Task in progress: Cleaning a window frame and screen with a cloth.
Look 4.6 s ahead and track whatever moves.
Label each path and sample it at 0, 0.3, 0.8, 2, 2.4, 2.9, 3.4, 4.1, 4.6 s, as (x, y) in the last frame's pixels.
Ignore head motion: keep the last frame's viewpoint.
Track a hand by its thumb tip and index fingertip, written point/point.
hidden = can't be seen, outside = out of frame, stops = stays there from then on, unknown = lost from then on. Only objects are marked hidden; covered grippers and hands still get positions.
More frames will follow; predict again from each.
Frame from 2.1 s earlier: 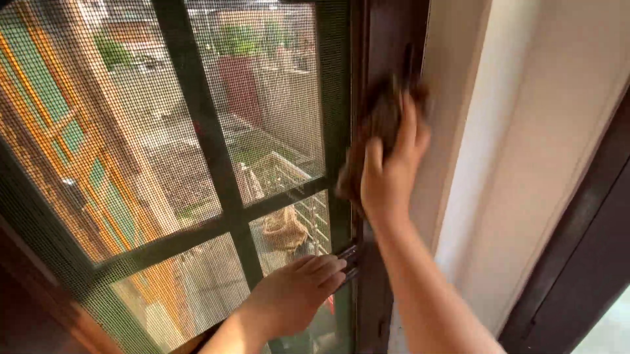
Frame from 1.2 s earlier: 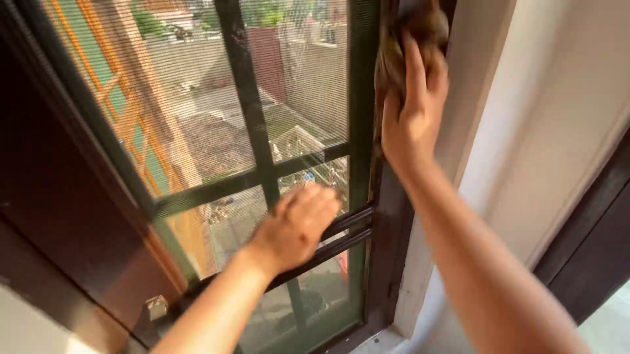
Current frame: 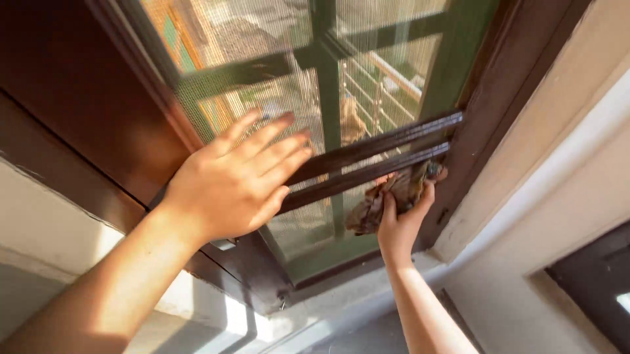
brown patterned cloth: (392, 197) (361, 214) (357, 228) (315, 292) (353, 207) (382, 242) (514, 68) (514, 100) outside
left hand: (283, 186)/(309, 149) (323, 195)/(364, 174) (325, 192)/(368, 172) (321, 200)/(329, 185) (320, 194)/(349, 169) (334, 182)/(363, 143) (329, 180)/(359, 139) (210, 108)/(217, 34) (229, 93)/(217, 14)
right hand: (390, 192)/(424, 177) (379, 200)/(410, 187) (365, 218)/(388, 212) (323, 279)/(346, 273) (349, 205)/(380, 193) (397, 230)/(414, 228) (503, 76)/(557, 25) (507, 92)/(549, 42) outside

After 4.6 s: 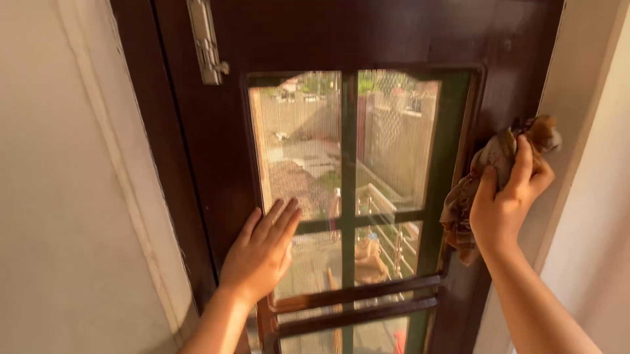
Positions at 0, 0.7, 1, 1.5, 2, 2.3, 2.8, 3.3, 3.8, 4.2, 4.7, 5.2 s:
brown patterned cloth: (487, 177) (255, 34) (343, 38) (486, 123) (309, 169) (279, 268) (269, 318) (274, 318) (268, 326) (268, 329) (255, 329) (230, 319)
wood-framed mesh screen shutter: (348, 246) (348, 246) (348, 246) (348, 246) (348, 246) (348, 246) (348, 246) (348, 246) (348, 246) (348, 246) (348, 246) (331, 261)
left hand: (289, 246)/(297, 210) (259, 160)/(250, 122) (245, 161)/(237, 119) (234, 144)/(218, 92) (227, 99)/(208, 73) (268, 243)/(240, 203) (264, 341)/(246, 307) (255, 349)/(240, 326) (249, 353)/(238, 333) (251, 353)/(235, 340) (249, 351)/(231, 317) (229, 329)/(210, 306)
right hand: (494, 168)/(520, 136) (257, 22)/outside (349, 21)/outside (497, 90)/(522, 50) (303, 147)/(303, 110) (291, 246)/(297, 211) outside outside outside outside outside (253, 317)/(256, 319)

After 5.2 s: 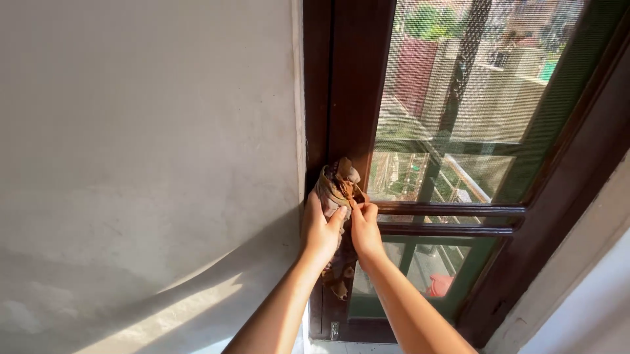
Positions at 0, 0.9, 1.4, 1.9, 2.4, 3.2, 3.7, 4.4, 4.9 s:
brown patterned cloth: (339, 202) outside hidden hidden hidden hidden hidden hidden hidden
wood-framed mesh screen shutter: (436, 167) (590, 196) outside outside outside outside outside stops
left hand: (344, 206)/(325, 185) outside/(598, 347) unknown
right hand: (357, 204)/(356, 209) outside unknown

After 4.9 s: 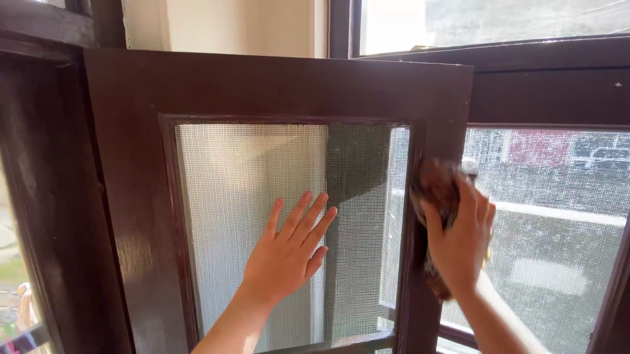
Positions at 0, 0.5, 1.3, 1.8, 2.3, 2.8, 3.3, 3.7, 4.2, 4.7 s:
brown patterned cloth: (440, 208) (453, 114) (153, 111) (269, 107) (423, 124) (169, 108) (218, 105) (431, 132) (272, 112) (103, 154)
left hand: (326, 248)/(332, 210) (264, 227)/(266, 184) (151, 217)/(116, 174) (150, 218)/(118, 175) (136, 233)/(119, 188) (128, 233)/(113, 189) (130, 236)/(110, 190) (126, 236)/(71, 192) (82, 228)/(60, 191) outside/(80, 203)
right hand: (425, 204)/(462, 177) (442, 87)/(470, 47) (123, 108)/(102, 55) (246, 96)/(229, 48) (418, 96)/(439, 63) (138, 88)/(128, 35) (193, 93)/(165, 38) (426, 103)/(446, 65) (249, 79)/(253, 34) (74, 153)/(27, 116)

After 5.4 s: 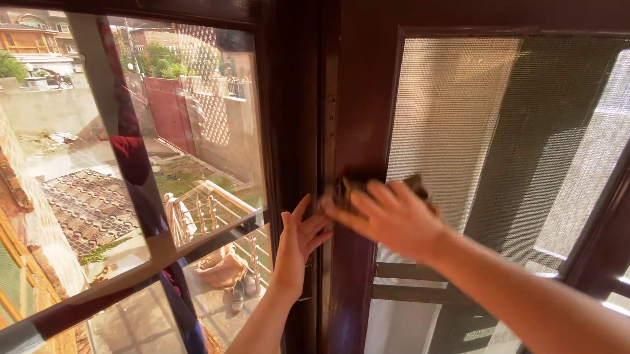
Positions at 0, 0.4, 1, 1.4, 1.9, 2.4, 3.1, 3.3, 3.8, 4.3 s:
brown patterned cloth: (379, 197) (405, 75) (371, 284) (383, 248) (384, 203) (382, 278) (372, 303) (371, 321) outside outside
left hand: (284, 213)/(308, 197) (293, 216)/(312, 201) (298, 245)/(319, 238) (309, 255)/(323, 247) (335, 205)/(339, 173) (352, 267)/(360, 228) (350, 279)/(359, 243) (350, 288)/(365, 255) (363, 302)/(385, 278) (367, 294)/(390, 277)
right hand: (371, 219)/(329, 206) (368, 43)/(367, 36) (360, 301)/(330, 285) (376, 251)/(337, 237) (360, 199)/(345, 185) (355, 276)/(348, 270) (352, 309)/(334, 291) (355, 324)/(336, 309) outside/(367, 343) outside

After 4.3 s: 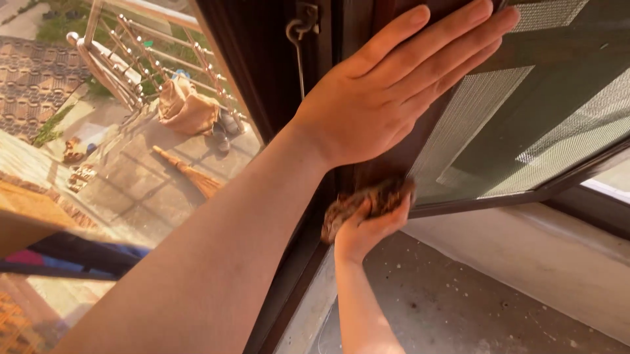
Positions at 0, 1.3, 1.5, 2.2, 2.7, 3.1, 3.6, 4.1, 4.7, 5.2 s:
brown patterned cloth: (364, 206) (344, 236) (348, 234) (429, 220) (436, 212) (490, 192) (479, 215) (623, 138) (605, 167) outside
left hand: (429, 86)/(495, 23) (406, 91)/(455, 46) (419, 86)/(461, 48) (417, 74)/(445, 50) (403, 79)/(423, 59) (405, 80)/(422, 61) (504, 156)/(546, 120) (503, 132)/(566, 111) (571, 131)/(623, 97) outside
right hand: (368, 201)/(408, 194) (377, 225)/(376, 216) (372, 219)/(351, 212) (451, 208)/(438, 202) (457, 192)/(444, 184) (514, 182)/(501, 177) (491, 197)/(490, 193) outside outside outside

